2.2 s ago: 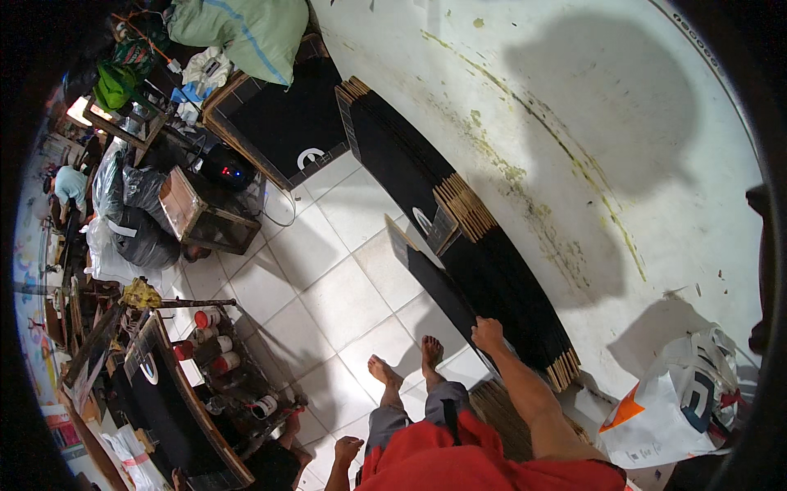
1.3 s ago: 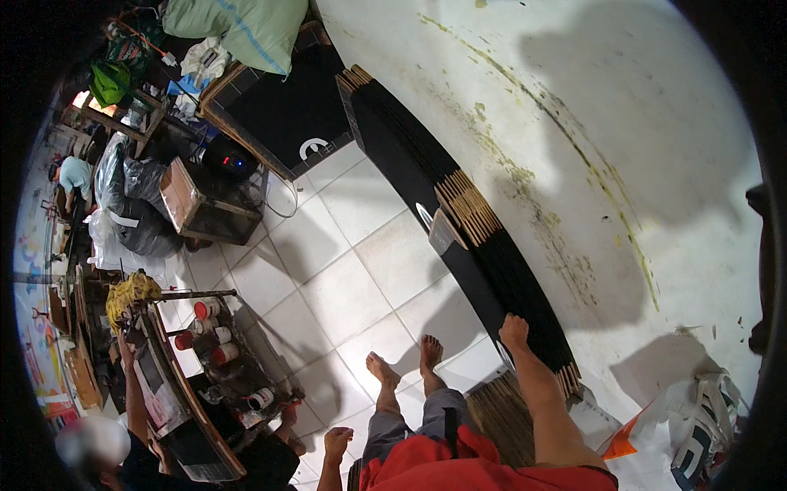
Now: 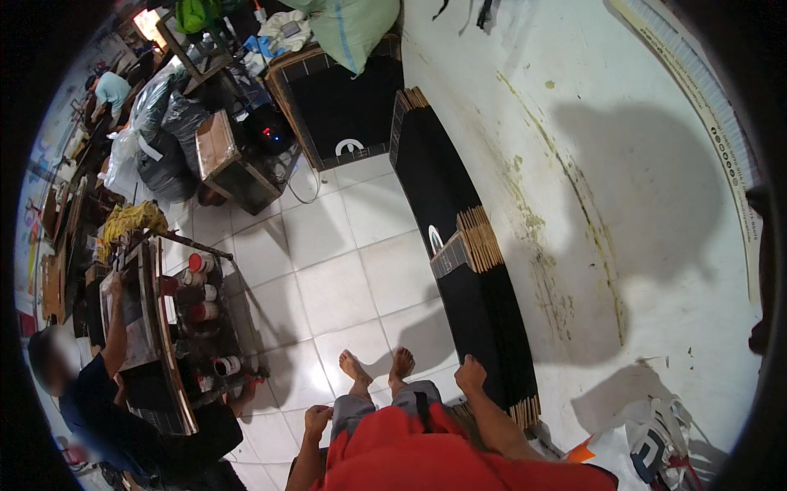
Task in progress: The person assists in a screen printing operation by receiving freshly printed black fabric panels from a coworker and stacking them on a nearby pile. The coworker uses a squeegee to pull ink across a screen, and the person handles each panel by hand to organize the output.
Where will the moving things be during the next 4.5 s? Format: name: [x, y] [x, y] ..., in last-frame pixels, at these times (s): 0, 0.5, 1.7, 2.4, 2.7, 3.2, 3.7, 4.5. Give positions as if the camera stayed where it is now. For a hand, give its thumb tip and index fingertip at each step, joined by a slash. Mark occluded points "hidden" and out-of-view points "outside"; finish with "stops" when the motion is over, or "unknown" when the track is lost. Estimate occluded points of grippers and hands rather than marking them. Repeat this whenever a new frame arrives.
black printed fabric panel on board: [148, 374] [148, 374] [148, 374] [138, 350] [128, 354] [134, 342] [195, 272] [245, 189]
left hand: [331, 410]/[330, 411] [326, 422]/[327, 424] [251, 382]/[254, 382] [203, 434]/[205, 433] [183, 439]/[185, 442] [175, 447]/[178, 452] [119, 324]/[113, 321] [164, 212]/[149, 215]
right hand: [464, 366]/[469, 361] [453, 353]/[457, 346] [362, 345]/[366, 343] [321, 328]/[327, 326] [180, 351]/[188, 345] [165, 336]/[166, 328] [278, 347]/[276, 327] [334, 331]/[332, 319]

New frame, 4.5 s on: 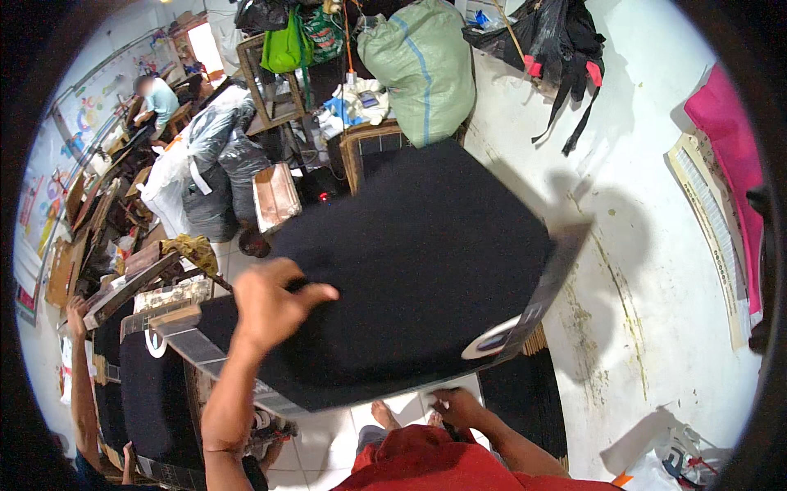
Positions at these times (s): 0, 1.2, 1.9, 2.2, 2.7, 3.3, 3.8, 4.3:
black printed fabric panel on board: [400, 282] [464, 298] [470, 270] [471, 264] [471, 267] [476, 274] stops
left hand: [328, 291]/[297, 287] [351, 459]/[347, 460] [401, 456]/[402, 458] [401, 452]/[401, 454] [397, 447]/[398, 450] [383, 431]/[382, 433] [335, 418]/[335, 420] [357, 447]/[358, 448]
right hand: [435, 407]/[432, 396] [481, 305]/[486, 300] [485, 270]/[489, 268] [483, 261]/[486, 259] [483, 264]/[488, 261] [477, 295]/[483, 287] [478, 417]/[484, 416] [474, 396]/[478, 394]

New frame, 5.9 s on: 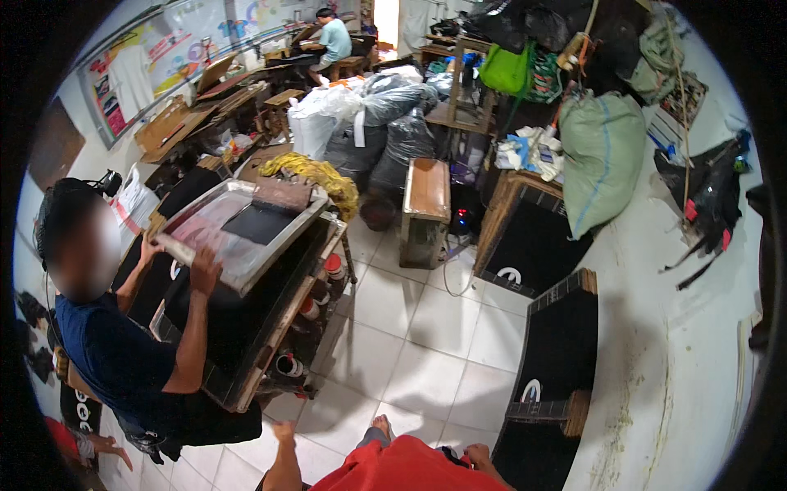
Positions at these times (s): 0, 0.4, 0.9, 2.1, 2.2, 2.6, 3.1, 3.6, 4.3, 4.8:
black printed fabric panel on board: [234, 319] [230, 284] [247, 291] [539, 331] [545, 352] [532, 444] [489, 444] [514, 457] [523, 461] [521, 462]
left hand: [293, 423]/[291, 427] [220, 396]/[220, 397] [230, 410]/[227, 414] [538, 227]/[503, 221] [571, 300]/[545, 283] [521, 462]/[527, 449] [458, 438]/[464, 425] [353, 487]/[343, 479] [378, 482]/[372, 480] [380, 481]/[373, 478]
right hand: [463, 450]/[464, 450] [341, 367]/[345, 361] [293, 313]/[292, 309] [489, 480]/[492, 470] [461, 490]/[461, 482] [511, 486]/[528, 473] [495, 467]/[499, 466] [509, 485]/[512, 486] outside outside

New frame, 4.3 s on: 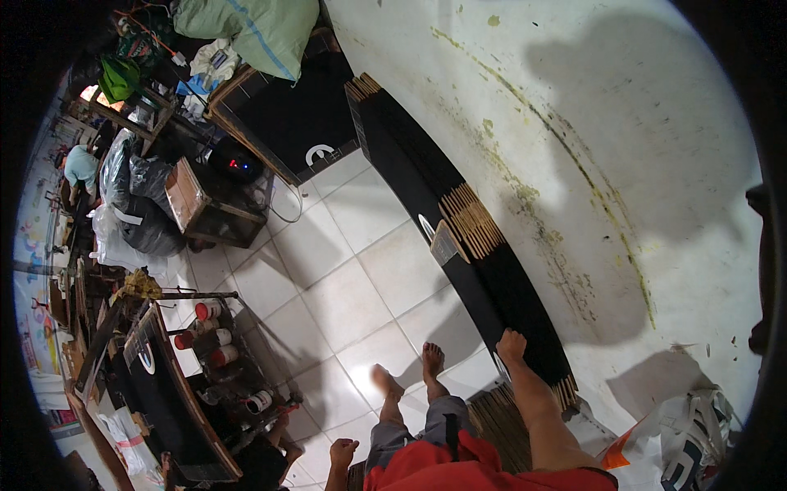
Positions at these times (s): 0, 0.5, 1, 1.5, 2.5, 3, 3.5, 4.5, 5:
left hand: [357, 443]/[353, 444] [357, 441]/[353, 442] [358, 435]/[355, 435] [353, 439]/[354, 440] [289, 434]/[292, 433] [291, 441]/[295, 442] [294, 440]/[298, 443] [262, 470]/[262, 467] [287, 451]/[290, 452]
right hand: [506, 340]/[508, 338] [508, 340]/[510, 340] [506, 332]/[512, 328] [470, 353]/[473, 347] [366, 370]/[368, 367] [389, 381]/[391, 381] [365, 356]/[365, 356] [309, 359]/[309, 355] [359, 366]/[361, 364]

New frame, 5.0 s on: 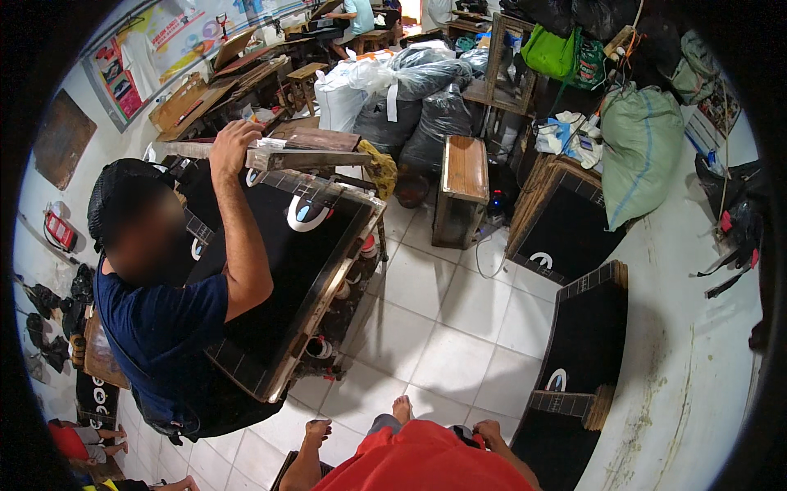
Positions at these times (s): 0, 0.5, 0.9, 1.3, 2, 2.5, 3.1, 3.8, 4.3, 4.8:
black printed fabric panel on board: [285, 280] [285, 280] [269, 275] [263, 271] [376, 335] [527, 305] [587, 334] [548, 342] [574, 358] [580, 351]
left hand: [329, 421]/[328, 423] [336, 413]/[336, 415] [274, 401]/[274, 401] [247, 396]/[249, 403] [271, 385]/[257, 377] [454, 180]/[415, 155] [620, 318]/[606, 296] [550, 340]/[559, 318] [396, 437]/[391, 439] [450, 447]/[450, 449]
right hand: [475, 427]/[475, 427] [484, 419]/[484, 418] [461, 410]/[460, 410] [317, 312]/[317, 314] [445, 393]/[446, 380] [565, 456]/[572, 430] [527, 453]/[525, 447] [570, 372]/[575, 368] [588, 375]/[591, 371] [593, 359]/[597, 357]

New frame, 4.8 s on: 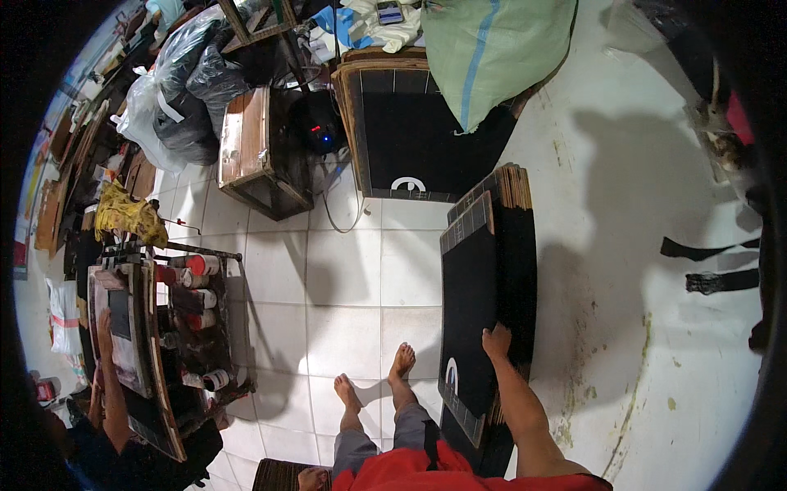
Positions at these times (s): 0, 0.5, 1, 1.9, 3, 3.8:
black printed fabric panel on board: [469, 317] [475, 282] [477, 279] [480, 291] stops
left hand: [321, 467]/[322, 469] [324, 477]/[324, 482] [321, 477]/[325, 478] [273, 425]/[274, 425] [315, 482]/[316, 480] [173, 455]/[176, 457]
right hand: [487, 330]/[496, 323] [491, 295]/[498, 294] [491, 295]/[498, 293] [424, 459]/[433, 453] [417, 458]/[420, 459] [215, 421]/[218, 409]

